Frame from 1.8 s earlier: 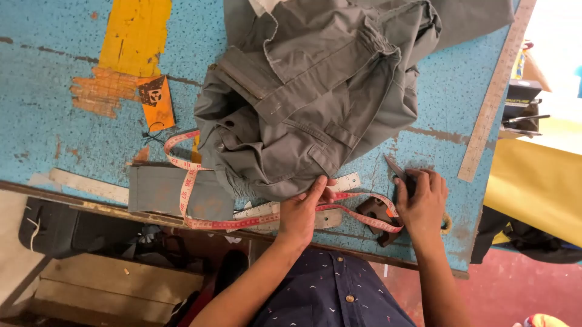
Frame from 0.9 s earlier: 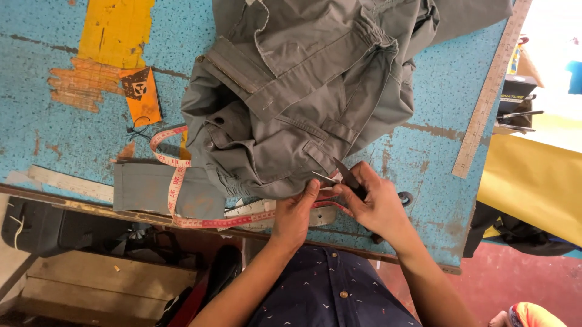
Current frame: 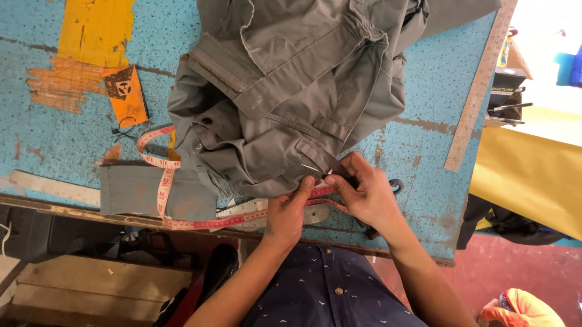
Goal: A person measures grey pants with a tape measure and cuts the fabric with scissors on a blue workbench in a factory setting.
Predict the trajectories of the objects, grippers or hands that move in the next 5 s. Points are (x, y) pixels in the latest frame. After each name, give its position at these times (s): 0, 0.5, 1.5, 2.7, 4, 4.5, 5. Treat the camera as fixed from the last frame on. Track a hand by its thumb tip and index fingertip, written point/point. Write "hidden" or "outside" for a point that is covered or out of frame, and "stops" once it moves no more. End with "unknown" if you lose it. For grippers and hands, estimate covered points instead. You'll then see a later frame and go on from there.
black metal scissors: (347, 179) (347, 178) (346, 175) (347, 175) (348, 171) (352, 160) (357, 181)
left hand: (314, 177)/(307, 162) (316, 176)/(302, 160) (320, 172)/(307, 155) (316, 172)/(304, 155) (313, 172)/(294, 154) (320, 168)/(296, 151) (317, 172)/(305, 158)
right hand: (327, 177)/(338, 175) (326, 178)/(336, 176) (326, 172)/(335, 172) (331, 173)/(337, 174) (334, 173)/(333, 162) (331, 158)/(331, 161) (345, 185)/(351, 184)

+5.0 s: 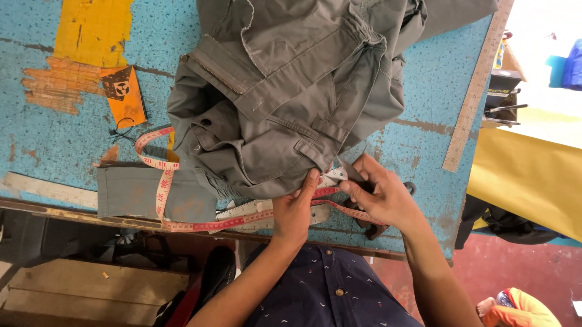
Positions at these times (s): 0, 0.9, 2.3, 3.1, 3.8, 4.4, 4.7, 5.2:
grey pants: (294, 95) (295, 95) (280, 100) stops
black metal scissors: (358, 182) (351, 176) (348, 186) (338, 179) (338, 172) (346, 175) (349, 176) (349, 170)
left hand: (317, 173)/(306, 158) (317, 172)/(305, 158) (298, 172)/(306, 186) (311, 180)/(307, 164) (314, 187)/(295, 172) (309, 169)/(295, 157) (314, 173)/(300, 158) (315, 180)/(292, 164)
right hand: (346, 185)/(353, 185) (332, 171)/(342, 167) (333, 181)/(328, 181) (322, 177)/(329, 181) (319, 172)/(331, 171) (333, 174)/(337, 174) (329, 177)/(341, 174) (330, 168)/(341, 167)

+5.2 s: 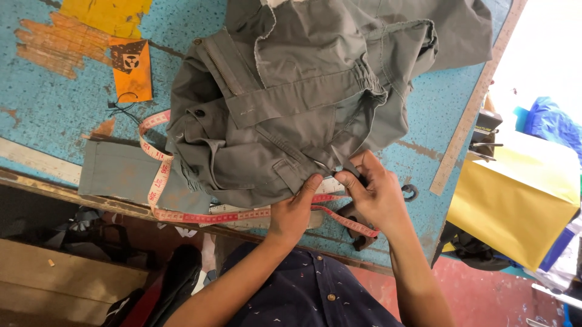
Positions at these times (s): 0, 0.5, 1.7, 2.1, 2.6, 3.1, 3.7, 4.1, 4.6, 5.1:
black metal scissors: (356, 179) (361, 175) (358, 160) (363, 180) (364, 183) (356, 174) (349, 170) stops
left hand: (318, 185)/(295, 166) (314, 180)/(301, 166) (327, 162)/(329, 160) (326, 168)/(329, 165) (327, 169)/(330, 165) (330, 168)/(327, 161) (328, 181)/(312, 164) (323, 173)/(307, 153) (321, 174)/(303, 154) (320, 177)/(298, 161)
right hand: (338, 175)/(348, 175) (342, 174)/(351, 177) (351, 148)/(343, 156) (347, 181)/(355, 183) (350, 185)/(358, 187) (343, 177)/(350, 177) (337, 170)/(345, 173) (338, 173)/(346, 177) (335, 174)/(342, 177) (336, 173)/(346, 174)

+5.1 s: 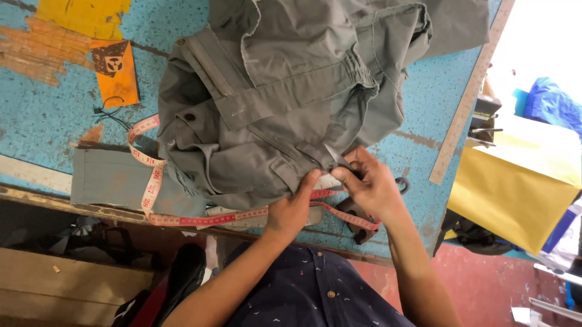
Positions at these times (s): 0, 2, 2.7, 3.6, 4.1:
grey pants: (291, 100) hidden (258, 67) (259, 75) (265, 62)
black metal scissors: (347, 169) (364, 164) (346, 191) (333, 194) (340, 182)
right hand: (333, 171)/(342, 171) (354, 150)/(346, 158) (345, 176)/(342, 186) (323, 176)/(322, 185) (325, 167)/(329, 173)

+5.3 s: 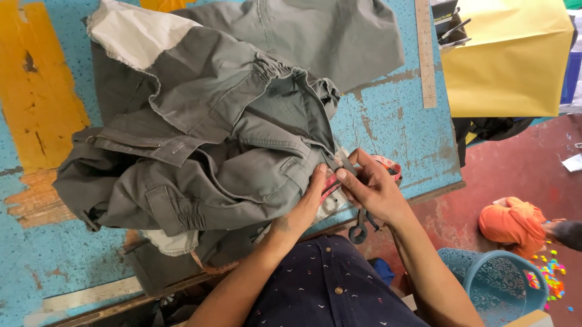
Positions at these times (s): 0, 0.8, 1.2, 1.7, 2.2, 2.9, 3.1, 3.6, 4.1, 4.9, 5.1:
grey pants: (223, 118) (228, 120) (226, 121) (227, 125) (223, 126) (221, 124) (223, 126) (223, 127) (224, 127) (231, 138) (230, 138)
black metal scissors: (351, 180) (348, 179) (346, 175) (347, 171) (350, 157) (352, 185) (352, 187) (350, 186) (346, 184) (357, 184) (346, 189)
left hand: (332, 184)/(321, 167) (320, 157)/(322, 181) (329, 176)/(331, 170) (324, 171)/(307, 157) (328, 176)/(308, 155) (333, 186)/(323, 175) (333, 187)/(327, 178) (327, 181)/(317, 167) (322, 198)/(316, 179) (294, 222)/(301, 219) (294, 217)/(301, 218)
right hand: (339, 173)/(342, 175) (334, 170)/(338, 175) (332, 168)/(337, 172) (328, 176)/(340, 166) (334, 157)/(335, 161) (341, 186)/(345, 189) (339, 188)/(345, 188) (335, 181)/(342, 181) (330, 179)/(336, 179) (352, 179)/(354, 182) (338, 191)/(339, 188)

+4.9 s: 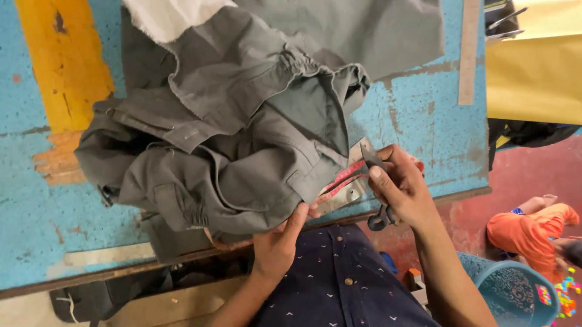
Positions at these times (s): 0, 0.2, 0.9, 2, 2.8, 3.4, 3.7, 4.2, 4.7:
grey pants: (250, 116) (249, 116) (242, 106) (242, 95) (255, 95) (245, 100) stops
black metal scissors: (377, 177) (365, 181) (358, 135) (317, 215) (355, 142) (347, 148) stops
left hand: (307, 209)/(314, 206) (307, 204)/(315, 206) (269, 195)/(252, 173) (270, 124)/(269, 112) (323, 139)/(333, 135) (314, 145)/(325, 138) (317, 151)/(324, 142) (320, 152)/(324, 150) (319, 154)/(325, 147)
right hand: (373, 171)/(374, 175) (357, 182)/(357, 179) (331, 157)/(332, 113) (298, 237)/(280, 185) (361, 138)/(354, 137) (339, 152)/(342, 147) stops

